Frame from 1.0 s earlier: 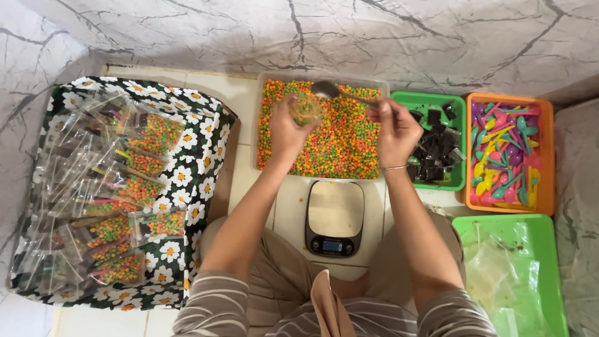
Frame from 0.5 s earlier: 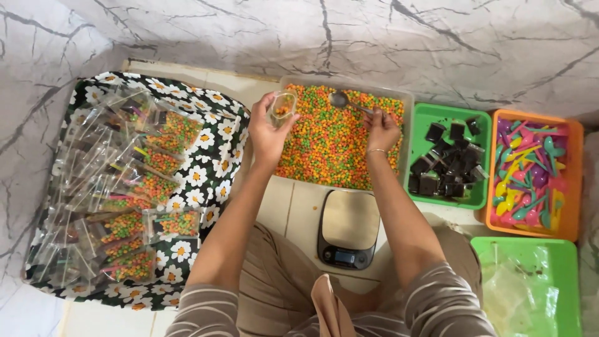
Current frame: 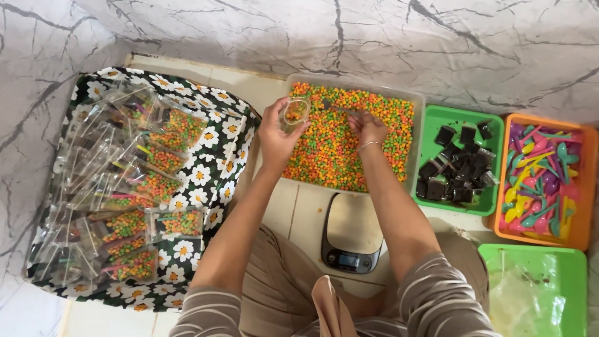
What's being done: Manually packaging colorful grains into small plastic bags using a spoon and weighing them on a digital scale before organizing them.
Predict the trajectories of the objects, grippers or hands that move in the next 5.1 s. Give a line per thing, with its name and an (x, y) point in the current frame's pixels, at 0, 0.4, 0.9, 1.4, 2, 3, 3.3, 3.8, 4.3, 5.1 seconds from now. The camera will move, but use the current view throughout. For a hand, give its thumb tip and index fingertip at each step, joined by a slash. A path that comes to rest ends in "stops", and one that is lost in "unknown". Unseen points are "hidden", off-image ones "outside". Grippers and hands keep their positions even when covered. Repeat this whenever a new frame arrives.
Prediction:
metal spoon: (343, 110) (370, 99) (381, 110) (354, 147) (348, 162) (382, 122) (380, 140) (364, 172) (394, 138) (388, 160)
small clear plastic bag of colorful grains: (296, 113) (317, 117) (345, 117) (303, 106) (300, 112) (341, 129) (326, 127) (319, 126) (333, 132) (339, 128)
left hand: (312, 122)/(286, 99) (334, 130)/(308, 101) (365, 126)/(332, 95) (323, 113)/(294, 96) (320, 118)/(291, 98) (358, 140)/(330, 112) (340, 131)/(321, 117) (336, 132)/(311, 113) (349, 140)/(325, 116) (353, 129)/(332, 121)
right hand: (368, 112)/(364, 114) (415, 103)/(407, 103) (419, 120)/(415, 114) (382, 143)/(378, 144) (373, 155)/(369, 156) (420, 121)/(412, 120) (419, 141)/(412, 142) (384, 162)/(383, 164) (444, 135)/(435, 137) (409, 153)/(410, 152)

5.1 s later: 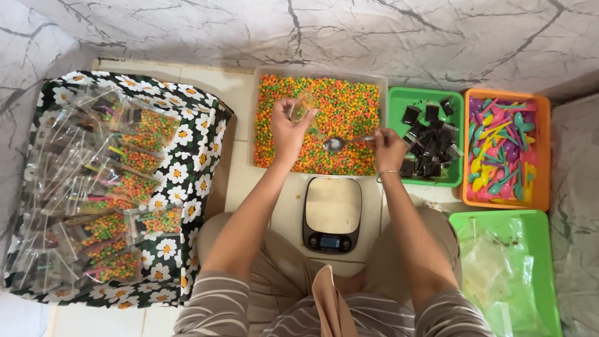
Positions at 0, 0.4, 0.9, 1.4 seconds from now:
metal spoon: (355, 140) (331, 148) (331, 148) hidden
small clear plastic bag of colorful grains: (302, 110) (314, 113) (330, 114) (329, 138)
left hand: (315, 110)/(295, 105) (332, 102)/(299, 97) (328, 137)/(319, 115) (320, 160)/(313, 133)
right hand: (373, 131)/(374, 130) (323, 149)/(330, 125) (333, 137)/(335, 135) (340, 152)/(340, 144)

